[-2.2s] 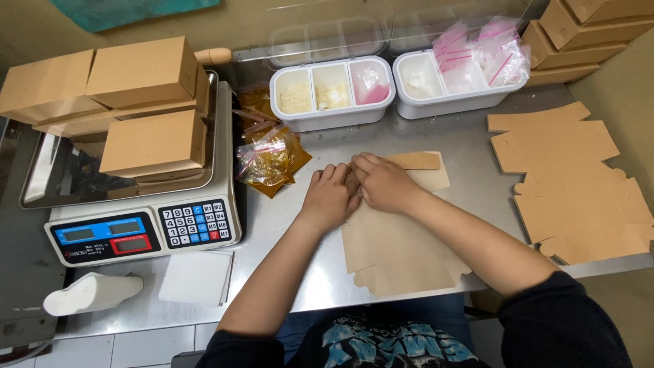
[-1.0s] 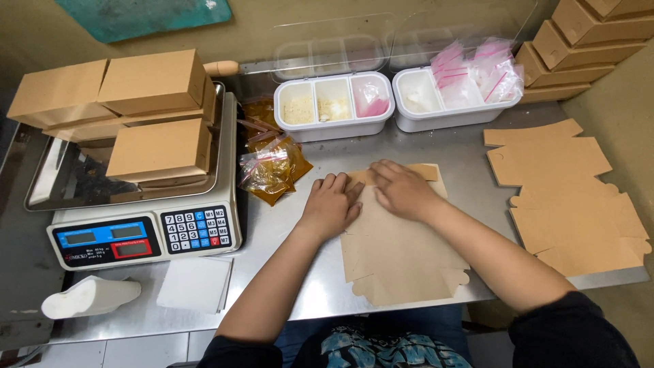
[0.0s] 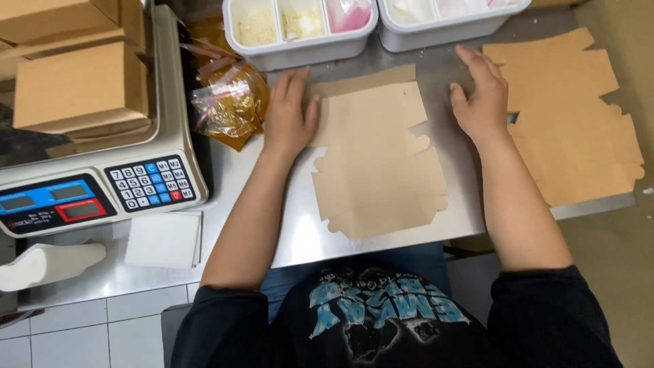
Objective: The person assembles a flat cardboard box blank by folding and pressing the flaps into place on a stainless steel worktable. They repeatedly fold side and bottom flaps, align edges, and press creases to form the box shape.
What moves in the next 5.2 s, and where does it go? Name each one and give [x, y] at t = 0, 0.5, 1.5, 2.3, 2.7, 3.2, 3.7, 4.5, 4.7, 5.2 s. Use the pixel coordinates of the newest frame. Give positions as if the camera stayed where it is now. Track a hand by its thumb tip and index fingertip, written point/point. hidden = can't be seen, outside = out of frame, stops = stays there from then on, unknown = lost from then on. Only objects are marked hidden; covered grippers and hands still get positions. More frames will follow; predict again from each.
left hand: [312, 98]/[308, 71] [310, 182]/[294, 154] [364, 210]/[348, 179] [392, 217]/[393, 196] [389, 217]/[391, 196] stops
right hand: [457, 83]/[455, 55] [479, 145]/[481, 116] [437, 199]/[431, 170] [415, 181]/[413, 177] [408, 178]/[409, 177] [410, 173]/[410, 173] [417, 200]/[417, 198] [416, 197]/[416, 195] [413, 183]/[412, 181] [414, 197]/[413, 195]

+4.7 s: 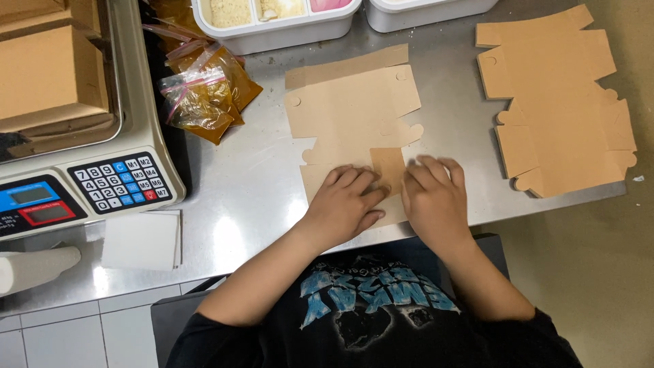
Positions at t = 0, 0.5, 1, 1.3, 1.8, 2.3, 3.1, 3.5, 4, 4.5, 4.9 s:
left hand: [382, 214]/[382, 195] [382, 215]/[381, 195] [382, 215]/[381, 195] [382, 213]/[383, 193] [383, 212]/[383, 193] [393, 211]/[386, 192] [398, 208]/[390, 188] stops
right hand: [406, 176]/[404, 174] [406, 191]/[405, 189] [395, 158]/[397, 155] [413, 185]/[416, 178] [427, 194]/[424, 174] [410, 209]/[405, 192] [404, 181]/[406, 168] [402, 222]/[411, 189] [406, 187]/[401, 167] [423, 231]/[416, 207] [403, 177]/[399, 161]

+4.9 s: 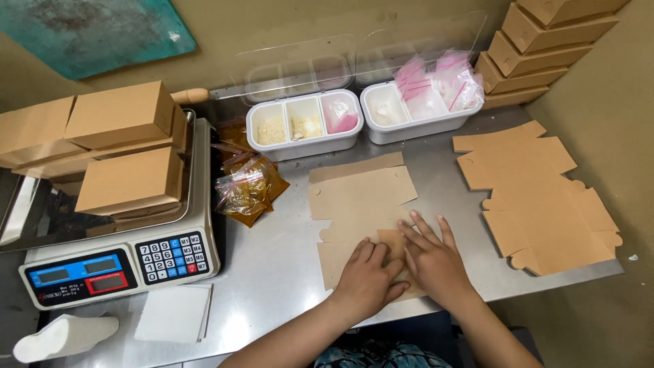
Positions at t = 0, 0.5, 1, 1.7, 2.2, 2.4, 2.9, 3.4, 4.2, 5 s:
left hand: [406, 284]/[398, 265] [408, 285]/[398, 267] [406, 285]/[397, 267] [403, 284]/[397, 267] [391, 290]/[388, 265] [356, 283]/[346, 258] [331, 278]/[314, 251] [369, 296]/[360, 269] [381, 294]/[360, 252] [390, 314]/[360, 257]
right hand: [405, 253]/[401, 239] [427, 302]/[419, 284] [411, 265]/[406, 245] [403, 256]/[395, 238] [396, 252]/[386, 232] [393, 252]/[389, 234] [384, 256]/[383, 247] [372, 280]/[370, 258] [373, 282]/[365, 252] [372, 283]/[364, 255]

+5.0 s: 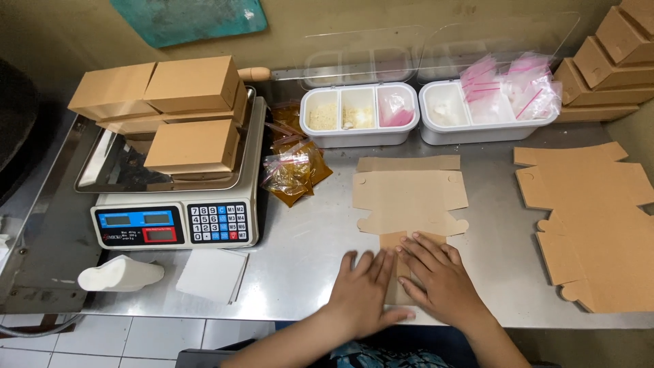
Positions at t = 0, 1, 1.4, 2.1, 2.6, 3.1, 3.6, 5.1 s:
left hand: [414, 313]/[391, 252] [421, 301]/[390, 244] [415, 318]/[388, 257] [421, 327]/[390, 263] [400, 312]/[370, 261] [403, 313]/[390, 269] [392, 325]/[399, 289] [397, 285]/[385, 253]

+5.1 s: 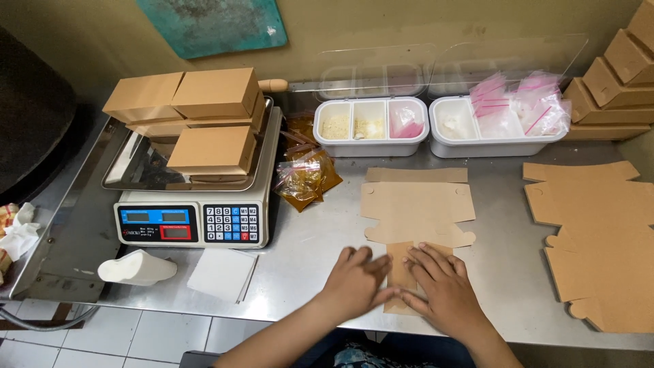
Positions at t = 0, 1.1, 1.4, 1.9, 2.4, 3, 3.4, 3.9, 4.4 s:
left hand: [399, 292]/[389, 262] [404, 311]/[387, 280] [395, 329]/[386, 298] [402, 309]/[390, 277] [401, 289]/[391, 263] [402, 321]/[395, 295] [426, 310]/[426, 265] [456, 295]/[456, 235] [439, 281]/[444, 237]
right hand: [399, 294]/[406, 265] [399, 292]/[403, 262] [399, 291]/[405, 262] [401, 290]/[406, 260] [401, 289]/[409, 263] [400, 288]/[410, 263] [453, 260]/[460, 232] [466, 245]/[478, 219] [430, 269]/[470, 226]

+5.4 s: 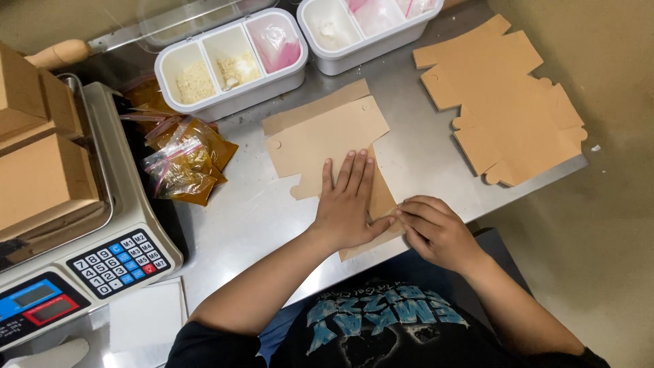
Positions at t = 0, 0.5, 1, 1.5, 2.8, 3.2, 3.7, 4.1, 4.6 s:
right hand: [401, 224]/[397, 218] [392, 201]/[393, 199] [393, 217]/[401, 218] [376, 165]/[379, 166] [407, 234]/[411, 233] [372, 164]/[376, 164] [406, 230]/[409, 226] [373, 163]/[379, 164] [394, 207]/[399, 205]

